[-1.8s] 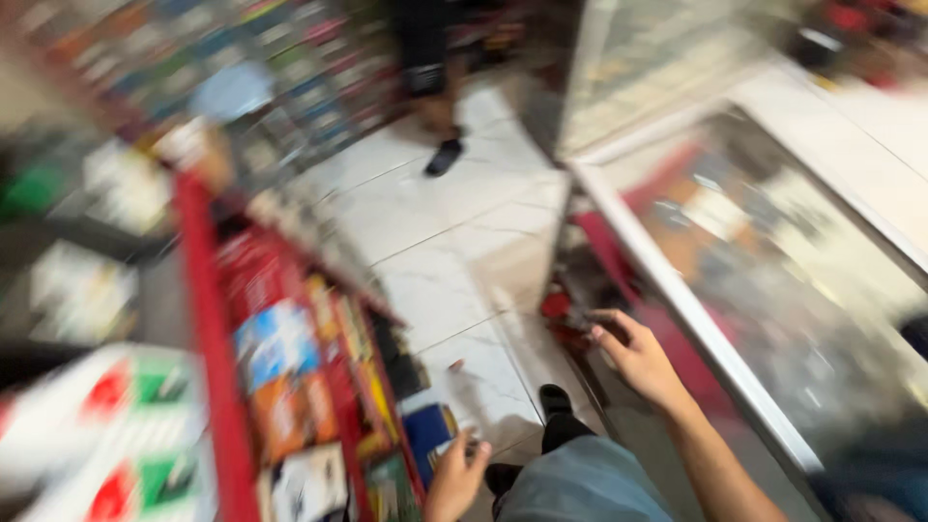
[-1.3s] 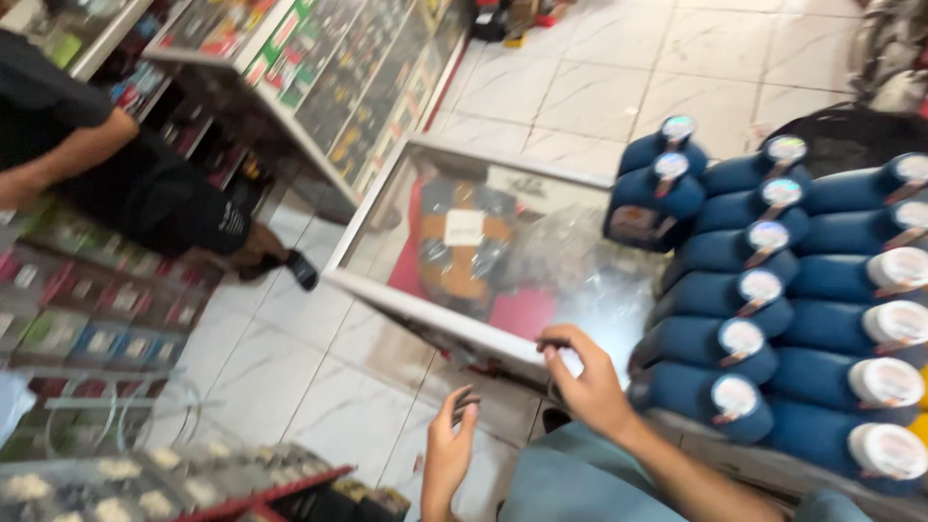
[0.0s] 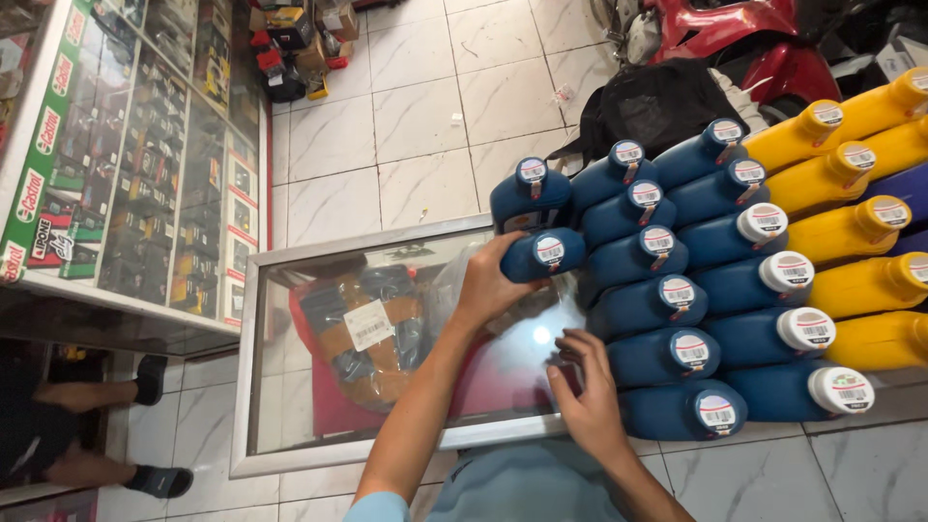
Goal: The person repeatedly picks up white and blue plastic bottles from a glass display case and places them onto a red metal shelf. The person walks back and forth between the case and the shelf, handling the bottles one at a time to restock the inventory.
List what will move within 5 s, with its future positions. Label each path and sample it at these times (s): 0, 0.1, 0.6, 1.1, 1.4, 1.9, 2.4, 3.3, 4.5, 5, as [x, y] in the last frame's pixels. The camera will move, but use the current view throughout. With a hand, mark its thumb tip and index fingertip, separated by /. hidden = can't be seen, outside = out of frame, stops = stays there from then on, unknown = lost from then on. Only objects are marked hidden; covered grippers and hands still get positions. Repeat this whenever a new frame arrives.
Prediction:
blue Shell Advance oil bottle: [542, 258] [526, 274] [497, 375] outside outside outside hidden hidden hidden hidden
left hand: [547, 283]/[523, 234] [535, 300]/[508, 254] [502, 396]/[469, 354] outside outside outside unknown
right hand: [552, 370]/[561, 341] [548, 370]/[566, 330] [513, 396]/[521, 362] [472, 485]/[461, 466] outside outside unknown

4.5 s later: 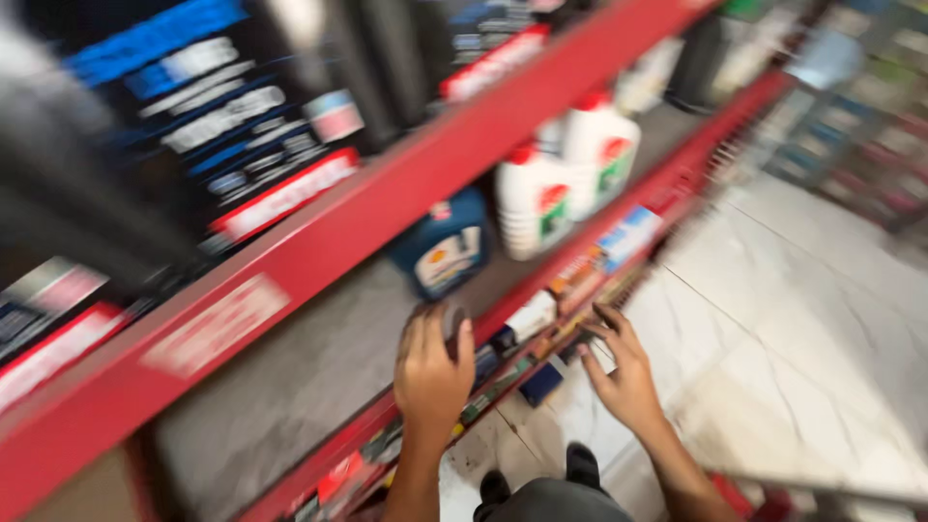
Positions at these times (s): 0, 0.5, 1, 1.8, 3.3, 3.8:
left hand: [464, 322]/[442, 300] [552, 374]/[544, 348] outside/[776, 518] outside outside outside
right hand: [582, 349]/[585, 326] outside outside outside outside outside

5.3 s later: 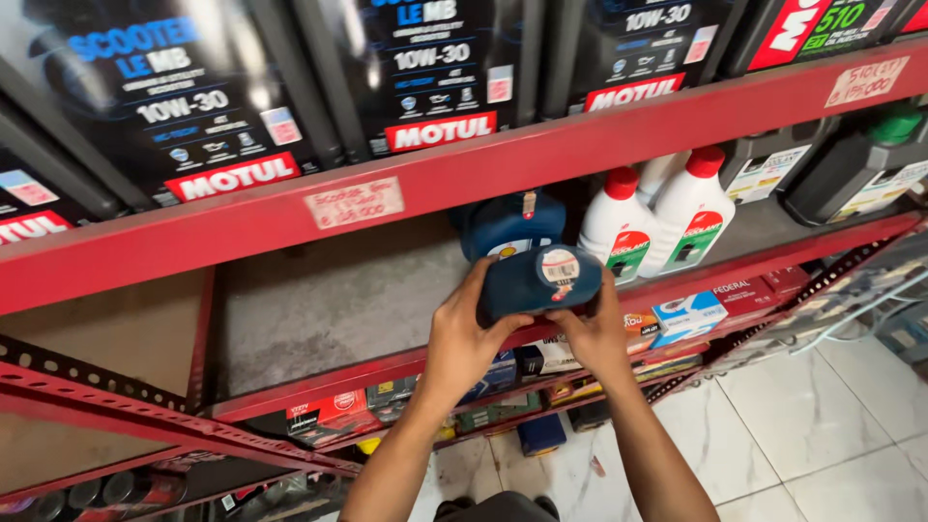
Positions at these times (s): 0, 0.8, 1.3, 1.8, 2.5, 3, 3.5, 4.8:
blue Shell Advance oil bottle: [538, 283] [537, 243] [542, 225] [558, 201] [641, 188] stops
left hand: [530, 317]/[491, 255] [520, 284]/[470, 235] [524, 272]/[466, 215] [524, 258]/[490, 211] [511, 364]/[513, 346] [647, 503]/[651, 501] outside outside
right hand: [548, 309]/[577, 259] [542, 275]/[576, 226] [544, 265]/[582, 210] [551, 254]/[589, 197] [746, 497]/[748, 483] outside outside outside

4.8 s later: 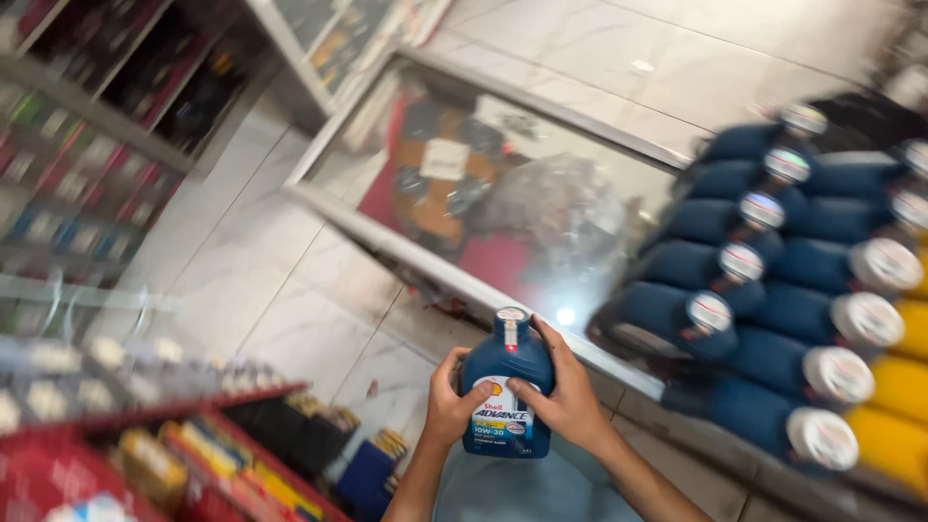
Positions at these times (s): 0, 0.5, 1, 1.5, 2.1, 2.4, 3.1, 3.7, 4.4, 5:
blue Shell Advance oil bottle: [508, 391] [393, 444] outside outside outside outside hidden hidden hidden hidden
left hand: [493, 382]/[486, 356] [371, 437]/[369, 436] outside outside outside outside outside outside outside outside
right hand: [513, 383]/[537, 316] [404, 427]/[401, 382] [254, 510]/[228, 463] outside outside outside outside outside outside outside

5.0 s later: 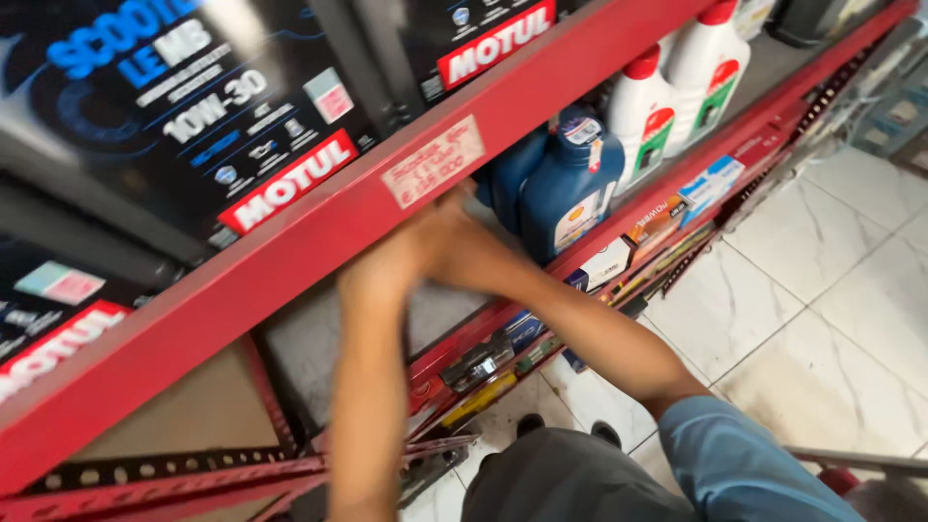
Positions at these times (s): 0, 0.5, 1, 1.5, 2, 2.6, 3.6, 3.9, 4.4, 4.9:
blue Shell Advance oil bottle: hidden hidden outside outside outside outside [490, 260] [469, 226] [469, 176] [446, 144]
left hand: [497, 188]/[468, 120] [522, 430]/[536, 415] [732, 496]/[747, 490] outside outside outside [494, 282]/[446, 227] [480, 247]/[425, 196] [463, 214]/[402, 137] [424, 124]/[392, 94]
right hand: [417, 238]/[403, 207] [702, 452]/[713, 408] outside outside outside outside [527, 260]/[533, 190] [497, 230]/[507, 170] [494, 214]/[514, 146] [491, 213]/[511, 148]

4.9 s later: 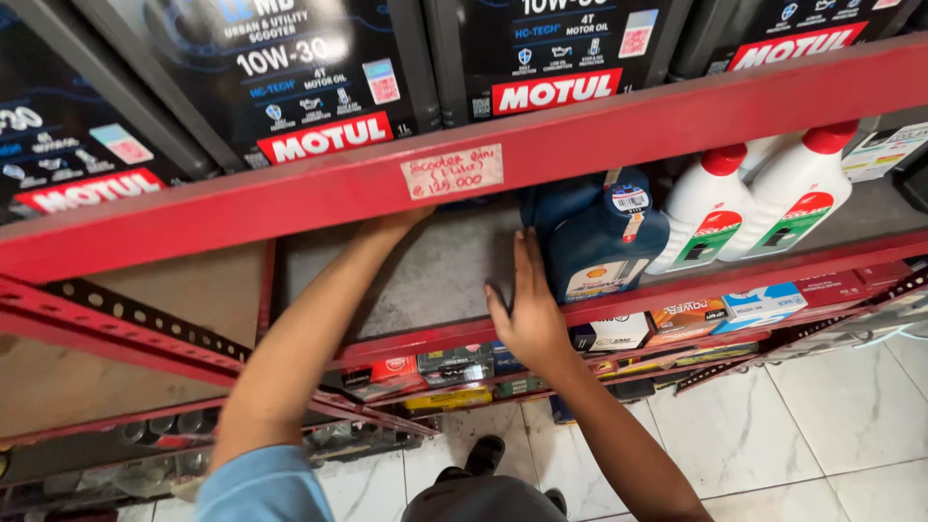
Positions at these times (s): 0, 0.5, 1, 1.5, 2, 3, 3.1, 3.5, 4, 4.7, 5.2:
left hand: [450, 178]/[426, 142] [448, 161]/[421, 133] [508, 170]/[475, 127] [560, 484]/[563, 460] [602, 495]/[613, 499] outside outside outside outside outside outside
right hand: [489, 290]/[523, 235] [483, 288]/[507, 232] [508, 327]/[508, 294] [717, 495]/[745, 479] outside unknown

